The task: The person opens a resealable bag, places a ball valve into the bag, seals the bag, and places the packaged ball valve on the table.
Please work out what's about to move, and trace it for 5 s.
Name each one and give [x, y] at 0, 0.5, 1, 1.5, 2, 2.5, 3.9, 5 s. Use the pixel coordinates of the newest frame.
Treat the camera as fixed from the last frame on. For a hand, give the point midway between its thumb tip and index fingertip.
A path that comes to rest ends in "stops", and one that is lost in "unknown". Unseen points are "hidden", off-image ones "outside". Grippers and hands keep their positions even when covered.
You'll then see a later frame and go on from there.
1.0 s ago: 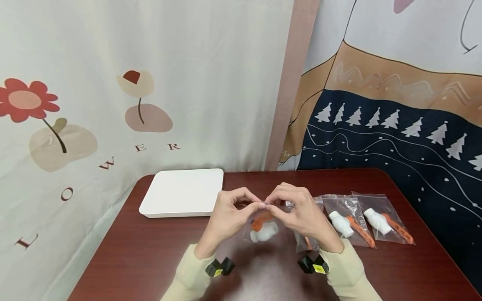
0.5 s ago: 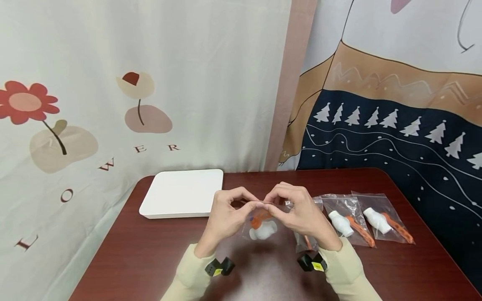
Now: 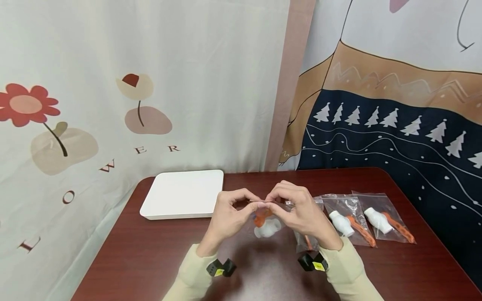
clear resealable bag holding a white ball valve with orange handle: [266, 223] [262, 225] [258, 221] [255, 218] [253, 215] [250, 214] [260, 227] [244, 213]
left hand: [257, 205] [255, 203] [249, 200] [243, 197] [240, 195] [235, 192] [254, 206] [228, 190]
right hand: [258, 207] [258, 205] [260, 203] [263, 203] [266, 202] [270, 201] [256, 208] [266, 200]

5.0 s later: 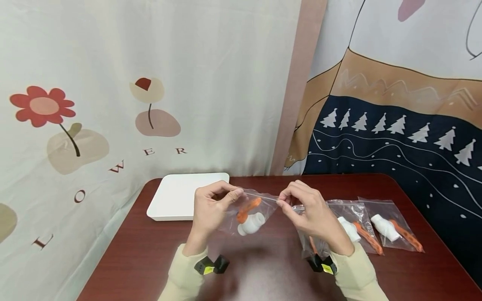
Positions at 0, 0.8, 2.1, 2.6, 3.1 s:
clear resealable bag holding a white ball valve with orange handle: [251, 216] [263, 217] [270, 228] [266, 235] [264, 237]
left hand: [236, 192] [243, 189] [250, 231] [246, 238] [245, 241]
right hand: [273, 204] [278, 191] [281, 203] [275, 212] [272, 215]

